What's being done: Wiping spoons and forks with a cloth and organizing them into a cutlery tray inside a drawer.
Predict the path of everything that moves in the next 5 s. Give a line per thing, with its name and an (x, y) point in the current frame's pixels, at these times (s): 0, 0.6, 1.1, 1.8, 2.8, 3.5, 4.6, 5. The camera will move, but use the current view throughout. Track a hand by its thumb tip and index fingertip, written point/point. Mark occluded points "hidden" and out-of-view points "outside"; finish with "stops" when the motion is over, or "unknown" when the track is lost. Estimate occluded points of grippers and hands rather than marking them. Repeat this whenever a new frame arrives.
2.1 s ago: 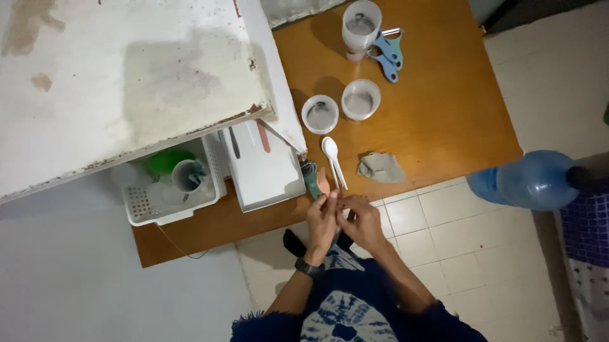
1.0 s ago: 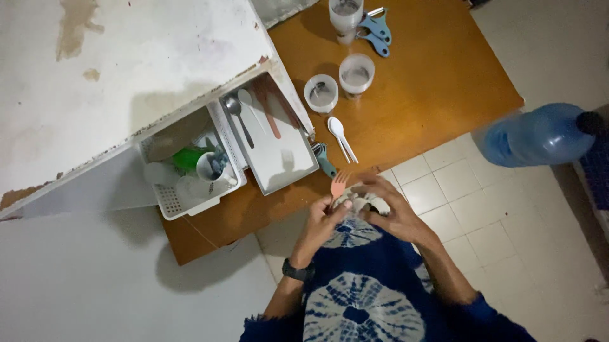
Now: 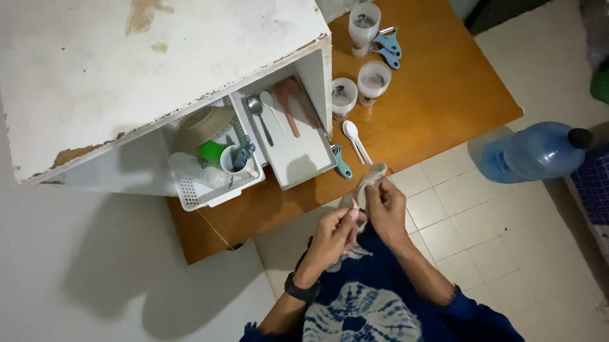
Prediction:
pink plastic fork: (355, 204) (355, 198) (355, 194) (364, 201) (365, 194) (363, 191) (324, 174) (316, 168)
grey wiping cloth: (369, 182) (352, 226) (346, 197) (360, 183) (372, 180) (384, 170) (389, 136) (389, 136)
left hand: (354, 212)/(365, 221) (343, 230)/(340, 231) (349, 214)/(352, 224) (358, 217)/(367, 223) (368, 203)/(371, 216) (362, 199)/(366, 209) (332, 180)/(335, 181) (276, 198)/(280, 192)
right hand: (369, 184)/(363, 189) (372, 223)/(341, 214) (358, 204)/(353, 196) (373, 195)/(366, 198) (383, 194)/(371, 177) (397, 174)/(385, 157) (336, 199)/(339, 192) (325, 191)/(327, 186)

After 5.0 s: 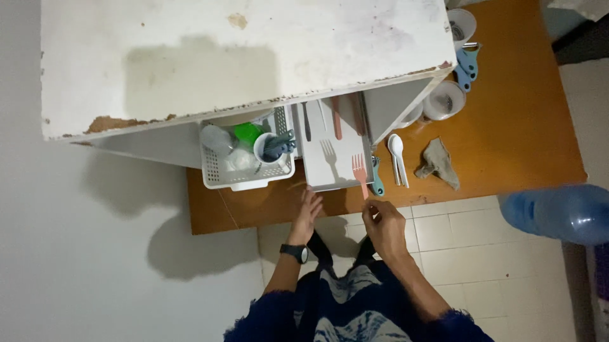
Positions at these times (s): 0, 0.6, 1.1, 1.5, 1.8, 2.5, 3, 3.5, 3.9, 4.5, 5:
pink plastic fork: (363, 182) (339, 146) (333, 141) (333, 141) (330, 116) stops
grey wiping cloth: (439, 163) (439, 163) (439, 163) (439, 163) (439, 163) (439, 163) (439, 163) (439, 163) (439, 163) (430, 152) (402, 203)
white cutlery tray: (334, 143) (327, 160) (327, 176) (326, 176) (325, 160) (329, 139) stops
white plastic spoon: (398, 157) (398, 157) (398, 157) (398, 157) (398, 157) (398, 157) (398, 157) (394, 152) (408, 152) (396, 178) (381, 201)
left hand: (305, 197)/(307, 189) (308, 217)/(313, 218) (309, 234)/(309, 227) (308, 232)/(311, 225) (315, 217)/(314, 223) (313, 210)/(320, 196) (384, 200)/(384, 195) (395, 194)/(394, 188) (396, 181)/(389, 174) (404, 179)/(407, 184) (398, 205)/(394, 207)
right hand: (365, 208)/(368, 203) (340, 174)/(342, 169) (334, 161)/(336, 159) (333, 163)/(341, 165) (338, 186)/(344, 182) (404, 186)/(406, 184) (399, 162)/(400, 160) (396, 164)/(399, 166) (407, 166)/(409, 167) (430, 167)/(433, 158) (404, 229)/(411, 217)

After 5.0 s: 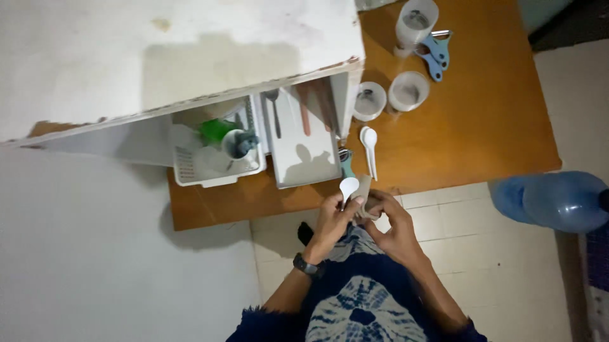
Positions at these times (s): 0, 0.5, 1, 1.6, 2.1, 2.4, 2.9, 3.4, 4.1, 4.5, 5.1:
grey wiping cloth: (364, 197) (320, 232) (272, 224) (294, 242) (287, 241) (302, 201) (303, 205) (321, 210) (301, 240) (323, 195) (350, 208)
white plastic spoon: (345, 195) (296, 220) hidden hidden hidden (303, 222) (308, 222) (325, 200) (284, 205) (305, 206) (333, 207)
left hand: (360, 199)/(359, 201) (308, 229)/(308, 217) (287, 230)/(295, 230) (279, 244)/(284, 236) (281, 240)/(285, 234) (293, 231)/(295, 229) (301, 236)/(308, 233) (291, 232)/(288, 230) (274, 206)/(286, 199) (313, 217)/(319, 221) (343, 222)/(343, 221)
right hand: (367, 222)/(372, 210) (319, 242)/(333, 238) (269, 248)/(270, 245) (303, 245)/(294, 234) (299, 246)/(281, 234) (319, 216)/(316, 207) (315, 213)/(311, 223) (326, 208)/(324, 224) (300, 244)/(306, 251) (330, 219)/(324, 219) (365, 221)/(352, 207)

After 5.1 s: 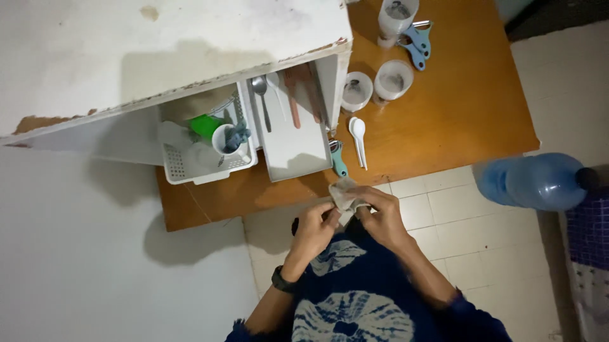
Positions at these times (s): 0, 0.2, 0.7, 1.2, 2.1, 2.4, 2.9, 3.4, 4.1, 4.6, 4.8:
grey wiping cloth: (346, 196) (380, 173) (392, 149) (396, 147) stops
white cutlery tray: (291, 123) (291, 123) (291, 123) (291, 123) (294, 148) (298, 163) (298, 166) (294, 136) (289, 130) stops
white plastic spoon: (329, 197) (338, 197) (333, 197) (318, 187) (297, 152) (284, 137) (280, 136) (276, 102) stops
white plastic spoon: (360, 140) (360, 140) (360, 140) (360, 140) (360, 140) (360, 140) (360, 140) (360, 140) (361, 134) (365, 137) (358, 163)
left hand: (339, 211)/(339, 210) (339, 200)/(339, 198) (334, 192)/(335, 194) (308, 191)/(310, 188) (272, 199)/(275, 190) (274, 218)/(278, 209) (274, 221)/(277, 213) (268, 182)/(272, 175) (321, 207)/(322, 203) (351, 178)/(348, 172) (358, 163)/(360, 167)
right hand: (362, 208)/(349, 194) (391, 180)/(386, 160) (386, 170)/(383, 160) (324, 208)/(326, 202) (295, 170)/(299, 166) (284, 151)/(287, 153) (279, 158)/(286, 157) (313, 197)/(315, 194) (361, 148)/(364, 145) (369, 156)/(371, 156) (364, 179)/(365, 176)

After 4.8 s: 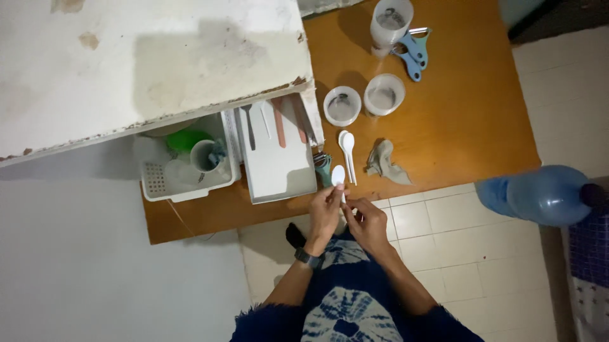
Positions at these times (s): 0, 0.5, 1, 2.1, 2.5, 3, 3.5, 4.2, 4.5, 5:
grey wiping cloth: (385, 161) (377, 160) (346, 231) (265, 239) (289, 262) (285, 256) (304, 235) (300, 241) (303, 242) (302, 246)
white plastic spoon: (341, 187) (331, 196) (324, 220) (291, 250) (279, 262) (286, 256) (294, 249) (288, 241) (297, 241) (307, 243)
left hand: (341, 187)/(344, 189) (332, 197)/(338, 200) (332, 222)/(338, 217) (283, 245)/(286, 254) (274, 262)/(273, 257) (269, 263)/(267, 257) (289, 257)/(295, 258) (287, 246)/(287, 239) (290, 248)/(289, 242) (290, 238)/(293, 234)
right hand: (345, 205)/(348, 201) (382, 168)/(385, 162) (348, 242)/(351, 228) (273, 271)/(275, 250) (293, 263)/(292, 251) (289, 258)/(287, 247) (307, 229)/(303, 232) (302, 235)/(300, 231) (308, 228)/(305, 238) (318, 229)/(307, 242)

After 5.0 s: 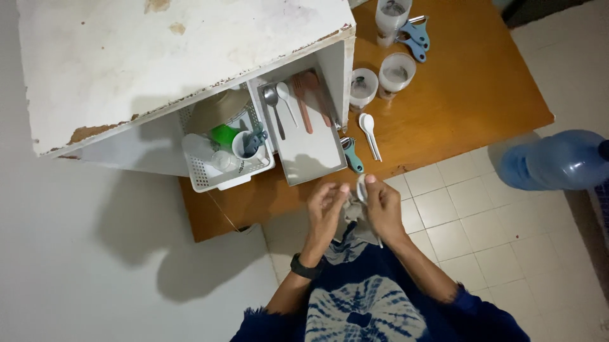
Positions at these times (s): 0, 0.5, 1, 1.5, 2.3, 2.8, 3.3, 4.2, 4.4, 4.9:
grey wiping cloth: (355, 201) (356, 193) (354, 196) (341, 208) (380, 166) (407, 140) (399, 132) (398, 137) stops
white cutlery tray: (303, 127) (303, 127) (303, 127) (303, 127) (303, 127) (303, 127) (303, 127) (316, 135) (316, 139) (315, 157)
white plastic spoon: (362, 192) (355, 185) (344, 179) (332, 183) (356, 181) (368, 180) (353, 183) (330, 166) (327, 164) (301, 139)
left hand: (346, 190)/(347, 189) (351, 190)/(349, 188) (339, 181)/(335, 181) (322, 173)/(319, 177) (380, 188)/(383, 198) (366, 183)/(367, 184) (352, 182)/(352, 181) (292, 184)/(294, 179) (293, 178)/(295, 176) (292, 206)/(300, 204)
right hand: (370, 178)/(360, 196) (364, 184)/(360, 187) (355, 190)/(355, 186) (348, 210)/(346, 196) (392, 188)/(387, 175) (417, 156)/(409, 143) (400, 156)/(401, 148) (334, 185)/(337, 179) (329, 183)/(334, 178) (304, 155)/(308, 153)

